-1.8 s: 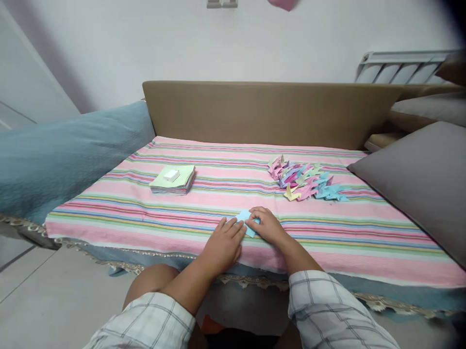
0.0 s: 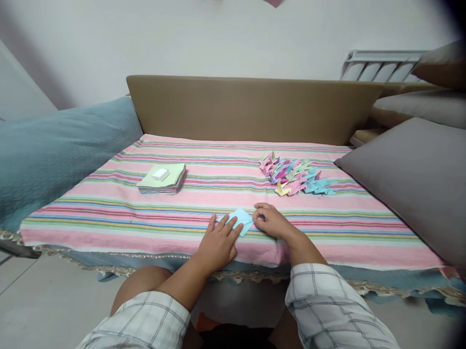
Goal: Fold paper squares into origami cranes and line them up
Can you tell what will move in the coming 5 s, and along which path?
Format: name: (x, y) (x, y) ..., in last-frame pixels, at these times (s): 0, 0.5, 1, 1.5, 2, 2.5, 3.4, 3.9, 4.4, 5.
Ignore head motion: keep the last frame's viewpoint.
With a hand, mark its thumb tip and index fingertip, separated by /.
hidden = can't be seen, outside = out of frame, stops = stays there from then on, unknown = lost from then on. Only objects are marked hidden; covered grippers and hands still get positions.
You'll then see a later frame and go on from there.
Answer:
light blue origami paper: (241, 220) (240, 219) (240, 218) (240, 219) (241, 220) (238, 220) (234, 220) (230, 220) stops
left hand: (236, 244)/(244, 226) (237, 247)/(244, 226) (238, 247)/(243, 225) (237, 248)/(243, 226) (237, 247)/(243, 226) (232, 245)/(238, 225) (230, 251)/(233, 226) (224, 246)/(227, 226) (225, 247)/(226, 225) (221, 246)/(218, 225)
right hand: (256, 221)/(253, 221) (250, 219)/(253, 220) (246, 224)/(253, 221) (250, 221)/(254, 218) (254, 214)/(245, 212) (242, 222)/(236, 219) (236, 225)/(234, 224) stops

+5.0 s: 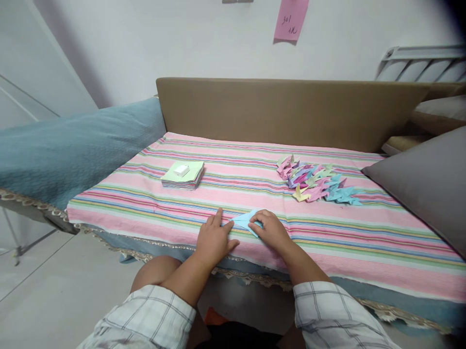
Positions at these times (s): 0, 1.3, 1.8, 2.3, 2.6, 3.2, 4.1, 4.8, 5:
light blue origami paper: (245, 220) (252, 220) (256, 221) (251, 220) (251, 221) (250, 210) (249, 220) (254, 218) (253, 221)
left hand: (235, 242)/(233, 222) (240, 250)/(252, 230) (241, 248)/(251, 229) (244, 243)/(247, 228) (241, 227)/(242, 223) (241, 215)/(237, 203) (244, 214)/(236, 199) (250, 229)/(256, 223) (247, 233)/(257, 222)
right hand: (250, 224)/(250, 224) (257, 224)/(254, 218) (277, 220)/(269, 213) (261, 228)/(253, 224) (258, 241)/(252, 223) (262, 216)/(257, 213) (256, 216)/(260, 218) (264, 213)/(265, 213) (262, 218)/(261, 221)

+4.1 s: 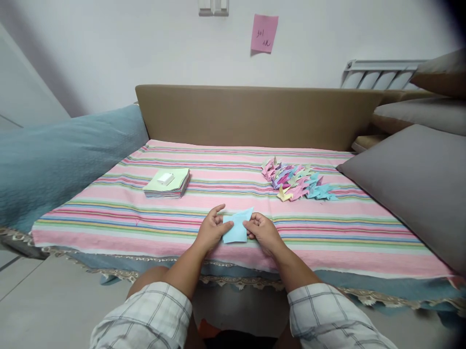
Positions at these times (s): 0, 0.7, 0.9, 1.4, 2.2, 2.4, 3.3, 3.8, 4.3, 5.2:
left hand: (231, 220)/(223, 205) (238, 234)/(243, 228) (235, 239)/(244, 226) (243, 241)/(245, 227) (245, 256)/(243, 228) (244, 254)/(244, 226) (243, 255)/(247, 227) (242, 255)/(247, 227) (242, 253)/(245, 230) (227, 226)/(227, 206)
right hand: (242, 221)/(247, 222) (251, 217)/(252, 217) (249, 222)/(249, 225) (249, 223)/(242, 216) (245, 230)/(240, 211) (253, 235)/(243, 221) (258, 230)/(248, 227) (263, 226)/(252, 221) (251, 230)/(242, 226) (244, 227)/(240, 219)

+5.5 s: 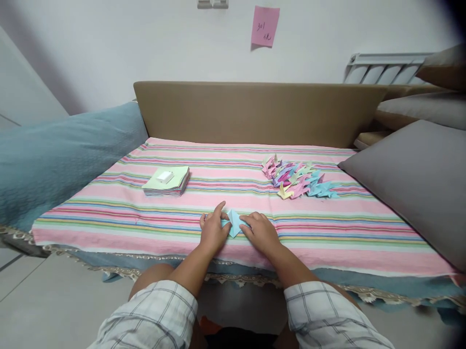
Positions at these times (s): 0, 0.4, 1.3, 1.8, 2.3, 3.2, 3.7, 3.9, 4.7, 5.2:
light blue origami paper: (234, 222) (234, 221) (237, 219) (236, 220) (242, 218) (243, 220) (240, 219) (238, 219) (237, 221) (244, 217)
left hand: (225, 226)/(225, 204) (231, 224)/(231, 211) (240, 221)/(237, 215) (240, 232)/(240, 220) (241, 225)/(241, 217) (236, 222)/(238, 215) (232, 228)/(233, 224) (233, 227)/(231, 226) (224, 217)/(229, 216) (245, 226)/(245, 213)
right hand: (241, 226)/(239, 217) (241, 226)/(238, 216) (242, 226)/(240, 218) (243, 225)/(241, 218) (252, 213)/(248, 211) (251, 216)/(248, 211) (249, 215)/(247, 213) (248, 215)/(247, 214) (246, 215)/(246, 216) (250, 215)/(248, 212)

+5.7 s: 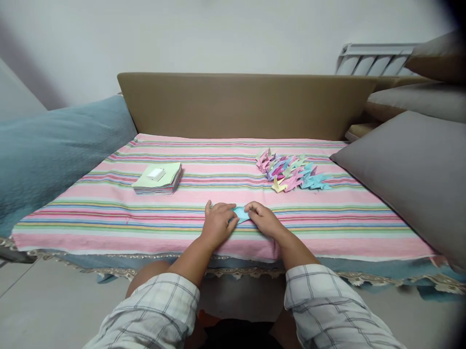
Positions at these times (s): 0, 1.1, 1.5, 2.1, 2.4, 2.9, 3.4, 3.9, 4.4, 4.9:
light blue origami paper: (240, 213) (233, 216) (233, 216) (232, 216) (233, 219) (235, 217) (242, 218) stops
left hand: (237, 219)/(237, 221) (226, 219)/(222, 222) (225, 219)/(218, 221) (226, 218)/(220, 204) (224, 213)/(223, 213) (226, 218)/(234, 207) (236, 220)/(242, 214) stops
right hand: (250, 213)/(244, 210) (241, 217)/(244, 222) (242, 218)/(244, 222) (241, 218)/(243, 222) (241, 218)/(242, 221) (241, 219)/(241, 219) (248, 216)/(249, 214) (249, 216)/(248, 217) (253, 215)/(248, 214) (253, 206)/(255, 217)

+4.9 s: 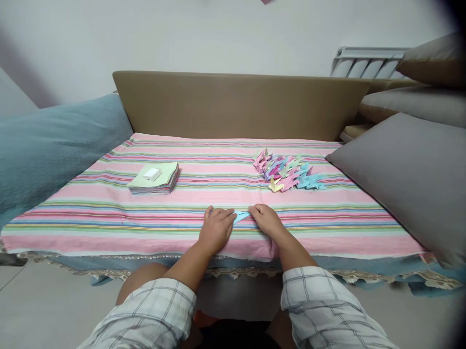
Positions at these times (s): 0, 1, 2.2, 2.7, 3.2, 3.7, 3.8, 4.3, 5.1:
light blue origami paper: (241, 215) (239, 216) (233, 216) (238, 215) (232, 216) (224, 218) stops
left hand: (233, 221)/(238, 216) (232, 221)/(238, 215) (227, 223)/(228, 213) (230, 225)/(241, 219) (232, 234)/(240, 219) (215, 218)/(217, 216) (215, 218)/(217, 216) (210, 216)/(215, 213) (220, 236)/(223, 224)
right hand: (250, 205)/(251, 216) (245, 207)/(247, 217) (245, 211)/(247, 216) (245, 211)/(248, 215) (241, 217)/(229, 210) (236, 219)/(226, 213) stops

